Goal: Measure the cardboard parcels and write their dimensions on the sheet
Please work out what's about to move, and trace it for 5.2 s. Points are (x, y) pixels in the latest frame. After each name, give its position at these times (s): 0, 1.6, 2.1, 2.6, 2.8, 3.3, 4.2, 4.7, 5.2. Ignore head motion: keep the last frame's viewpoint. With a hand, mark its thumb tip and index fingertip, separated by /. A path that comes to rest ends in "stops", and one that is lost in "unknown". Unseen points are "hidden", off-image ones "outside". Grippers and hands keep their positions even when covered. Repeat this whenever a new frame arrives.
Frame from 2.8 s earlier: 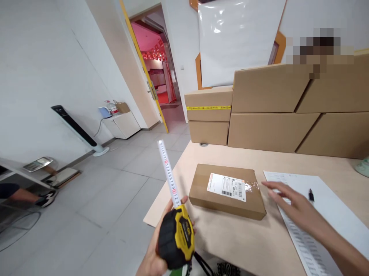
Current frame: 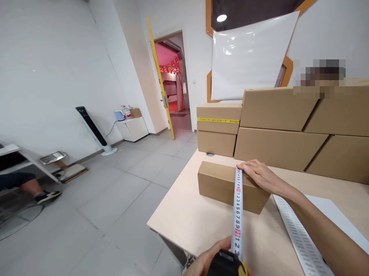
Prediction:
yellow and black tape measure: (228, 265) hidden (238, 275) outside (212, 270) (202, 265) (199, 231) (212, 231) (208, 214)
black and clear pen: (324, 219) (324, 219) (324, 219) (324, 219) (324, 219) (324, 219) (324, 219) (324, 219) (321, 227)
right hand: (244, 167)/(236, 171) (245, 164)/(237, 172) (245, 165)/(237, 170) (246, 165)/(238, 161) (245, 187)/(237, 167) (249, 201)/(231, 191) (298, 243)/(284, 227) (246, 231)/(237, 219) (315, 227)/(318, 223)

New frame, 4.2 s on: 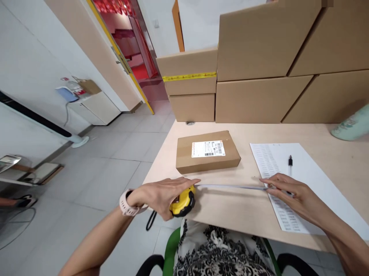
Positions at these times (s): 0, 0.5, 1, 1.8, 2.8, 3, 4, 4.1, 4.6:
yellow and black tape measure: (183, 202) (196, 197) (191, 184) stops
black and clear pen: (291, 166) (291, 166) (290, 175) (307, 168) (322, 169) stops
left hand: (168, 221)/(201, 181) (183, 209)/(209, 182) (228, 215)/(240, 191) (303, 221)/(290, 186) unknown
right hand: (270, 190)/(259, 179) (226, 191)/(218, 181) (283, 171)/(286, 167) (294, 159)/(282, 158) (283, 166)/(295, 175) stops

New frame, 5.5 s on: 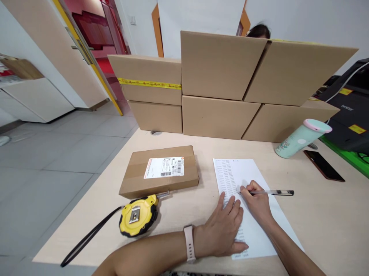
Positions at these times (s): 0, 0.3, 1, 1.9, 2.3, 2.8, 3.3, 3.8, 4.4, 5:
yellow and black tape measure: (138, 215) (138, 215) (138, 215) (138, 215) (138, 215) (139, 221) (118, 238) (91, 174) (97, 172) (96, 175)
black and clear pen: (268, 192) (267, 192) (268, 192) (261, 199) (239, 201) stops
right hand: (241, 185)/(250, 194) (241, 186)/(250, 194) (243, 186)/(251, 195) (246, 182)/(244, 180) (258, 184)/(256, 173) (177, 218)/(168, 209) (152, 236)/(147, 227) (197, 161)/(196, 156) (191, 164)/(189, 161) (192, 165)/(190, 159)

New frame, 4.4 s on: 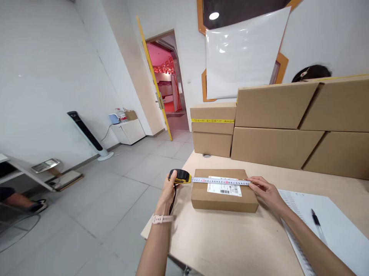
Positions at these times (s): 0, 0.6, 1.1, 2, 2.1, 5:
yellow and black tape measure: (180, 177) (179, 179) (179, 179) (179, 179) (179, 179) (241, 264)
right hand: (250, 183)/(245, 180) (250, 184)/(246, 180) (253, 183)/(247, 179) (250, 183)/(248, 179) (250, 183)/(248, 179) (222, 171)/(224, 171)

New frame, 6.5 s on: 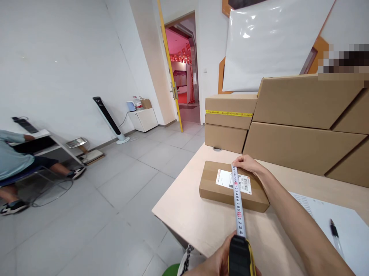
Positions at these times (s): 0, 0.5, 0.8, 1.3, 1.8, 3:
yellow and black tape measure: (241, 257) (241, 258) (245, 260) (238, 258) (194, 217) (171, 197)
small cardboard parcel with shipping label: (233, 186) (233, 186) (233, 186) (233, 186) (233, 186) (241, 195)
right hand: (232, 166)/(234, 167) (232, 165)/(233, 166) (232, 166)/(234, 167) (232, 166)/(234, 167) (262, 157)/(256, 154) (275, 205)/(275, 172)

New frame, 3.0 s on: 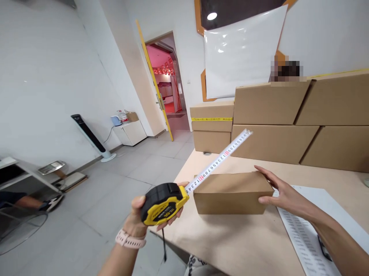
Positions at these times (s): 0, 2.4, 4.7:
yellow and black tape measure: (163, 204) outside outside
right hand: (259, 196)/(256, 166) (246, 172)/(241, 172) (249, 174)/(243, 173)

